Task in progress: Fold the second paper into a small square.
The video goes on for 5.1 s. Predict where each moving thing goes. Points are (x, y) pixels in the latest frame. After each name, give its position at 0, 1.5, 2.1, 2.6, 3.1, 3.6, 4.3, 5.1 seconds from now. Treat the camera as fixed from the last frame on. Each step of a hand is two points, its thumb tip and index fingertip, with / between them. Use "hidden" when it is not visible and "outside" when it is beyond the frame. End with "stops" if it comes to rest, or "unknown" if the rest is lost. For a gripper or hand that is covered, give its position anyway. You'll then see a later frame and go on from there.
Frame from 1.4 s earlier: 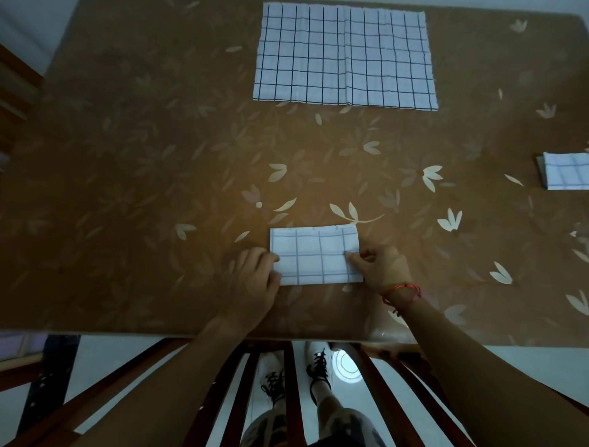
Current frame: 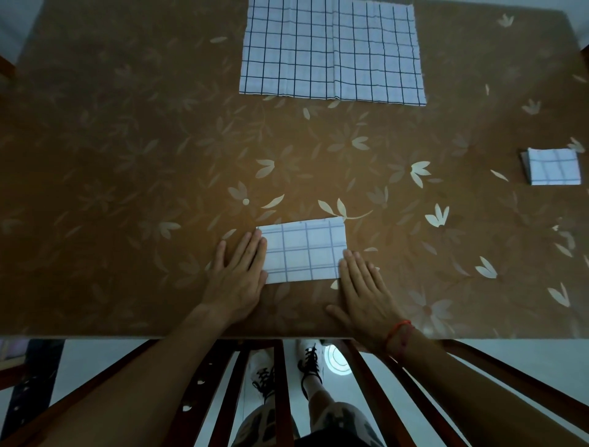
white checked cloth sheet: (301, 250) (307, 259) (321, 265) (317, 270) (316, 257) (315, 253) (317, 249) (314, 254)
left hand: (264, 268)/(260, 241) (266, 262)/(266, 230) (285, 302)/(299, 273) (291, 295)/(294, 285) (289, 267)/(286, 273) (285, 262)/(290, 241) (289, 262)/(287, 241) (292, 263)/(291, 238)
right hand: (328, 301)/(346, 263) (323, 242)/(323, 232) (333, 282)/(333, 275) (362, 306)/(342, 280) (337, 271)/(341, 279) (333, 249)/(338, 260) (298, 263)/(301, 236) (309, 267)/(330, 236)

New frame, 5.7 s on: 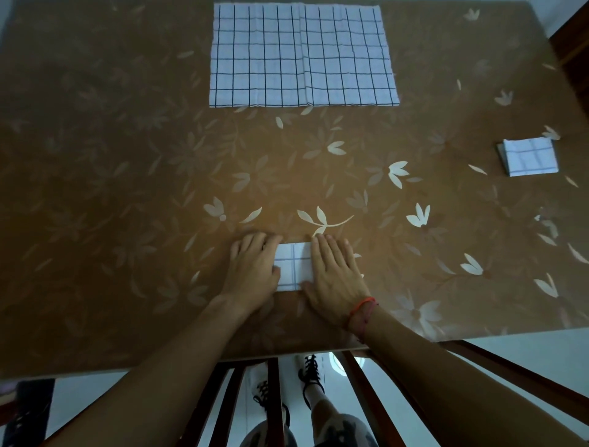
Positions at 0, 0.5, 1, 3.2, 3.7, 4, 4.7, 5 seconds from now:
white checked cloth sheet: (298, 265) (300, 265) (334, 240) (361, 248) (353, 250) (353, 250) (356, 250) (360, 249)
left hand: (276, 264)/(281, 237) (279, 258)/(296, 234) (317, 256)/(317, 250) (347, 237)/(346, 232) (353, 256)/(348, 230) (352, 263)/(345, 234) (343, 235)/(346, 240) (344, 238)/(349, 242)
right hand: (307, 281)/(320, 245) (314, 256)/(304, 241) (364, 249)/(374, 254) (410, 234)/(413, 217) (364, 254)/(367, 226) (368, 256)/(377, 225) (386, 253)/(390, 257) (392, 239)/(388, 242)

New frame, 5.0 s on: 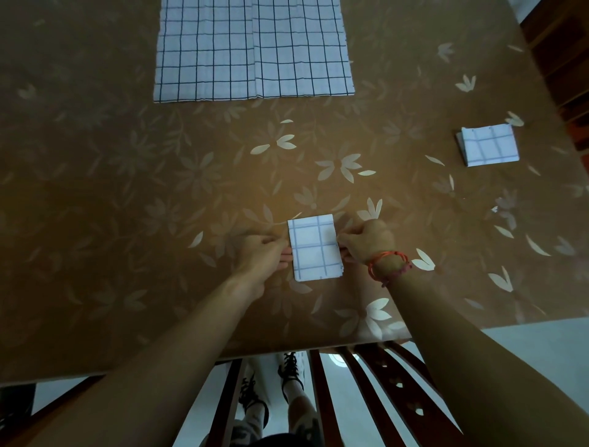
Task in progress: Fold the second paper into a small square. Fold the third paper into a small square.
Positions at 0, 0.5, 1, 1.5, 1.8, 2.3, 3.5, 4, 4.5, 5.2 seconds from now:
white checked cloth sheet: (253, 46) (253, 46) (253, 46) (253, 46) (253, 46) (254, 48) (205, 84) (170, 166) (124, 249) (126, 288)
left hand: (285, 237)/(290, 241) (286, 234)/(289, 240) (256, 205)/(259, 200) (222, 131)/(204, 104) (223, 100)/(206, 77) (218, 92)/(198, 71) (233, 155)/(235, 134) (143, 232)/(162, 220) (68, 346)/(58, 311) (5, 348)/(8, 354)
right hand: (339, 236)/(335, 240) (339, 235)/(336, 238) (333, 201)/(336, 201) (279, 117)/(289, 89) (290, 99)/(301, 75) (296, 94)/(313, 72) (235, 148)/(236, 146) (273, 225)/(259, 192) (245, 290)/(248, 278) (250, 318)/(260, 310)

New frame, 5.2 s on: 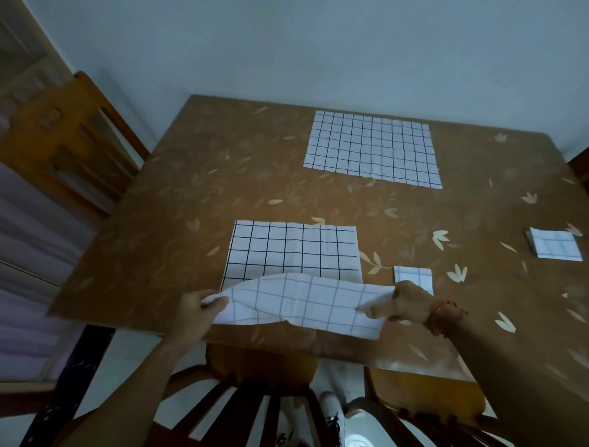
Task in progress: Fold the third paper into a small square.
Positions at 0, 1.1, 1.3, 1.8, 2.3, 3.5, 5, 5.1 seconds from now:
white checked cloth sheet: (296, 281) (289, 263) (289, 267) (288, 267) (287, 268) (287, 268) (295, 270) (297, 271)
left hand: (227, 298)/(228, 302) (224, 292)/(217, 288) (222, 297)/(217, 295) (261, 306)/(266, 293) (277, 327)/(276, 308) (248, 330)/(223, 308) (319, 328)/(309, 294) (329, 320)/(317, 289)
right hand: (380, 323)/(389, 318) (349, 287)/(354, 288) (347, 291)/(354, 285) (346, 291)/(358, 282) (284, 322)/(293, 297) (335, 326)/(351, 300) (356, 290)/(361, 297) (355, 292)/(358, 300)

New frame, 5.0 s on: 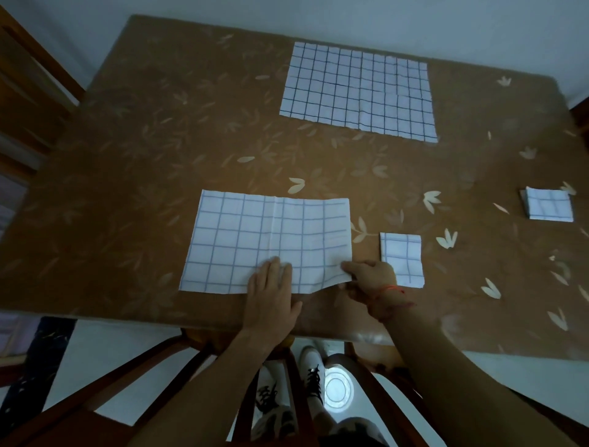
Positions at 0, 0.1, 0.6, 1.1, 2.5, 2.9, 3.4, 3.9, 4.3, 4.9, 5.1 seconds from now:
white checked cloth sheet: (271, 242) (272, 244) (302, 271) (273, 276) (279, 262) stops
left hand: (299, 305)/(287, 268) (309, 297)/(296, 263) (285, 320)/(316, 295) (231, 326)/(249, 308) (230, 278)/(225, 264) (228, 282)/(224, 272) (229, 289)/(239, 264) (227, 292)/(237, 264) (240, 304)/(236, 267) (228, 291)/(237, 264) (232, 289)/(241, 265)
right hand: (340, 264)/(345, 272) (339, 267)/(341, 275) (376, 294)/(382, 272) (366, 320)/(362, 323) (323, 280)/(331, 292) (323, 273)/(331, 282) (321, 274)/(331, 281) (309, 266)/(321, 259) (231, 331)/(248, 289) (301, 331)/(322, 301) (302, 330)/(319, 294)

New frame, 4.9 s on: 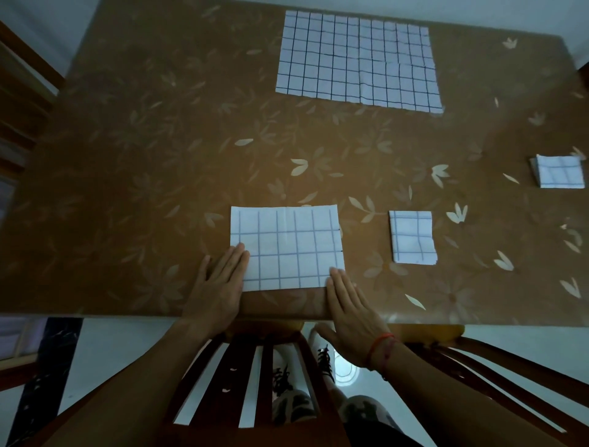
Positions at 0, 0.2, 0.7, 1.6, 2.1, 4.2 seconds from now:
white checked cloth sheet: (286, 247) (286, 247) (286, 247) (287, 246) (288, 248) (305, 273)
left hand: (237, 280)/(243, 253) (241, 279)/(248, 253) (271, 287)/(281, 273) (280, 290)/(283, 272) (287, 298)/(284, 275) (265, 311)/(271, 299)
right hand: (315, 315)/(333, 284) (317, 315)/(330, 277) (351, 284)/(353, 284) (332, 256)/(338, 259) (339, 264)/(343, 262) (343, 289)/(346, 294)

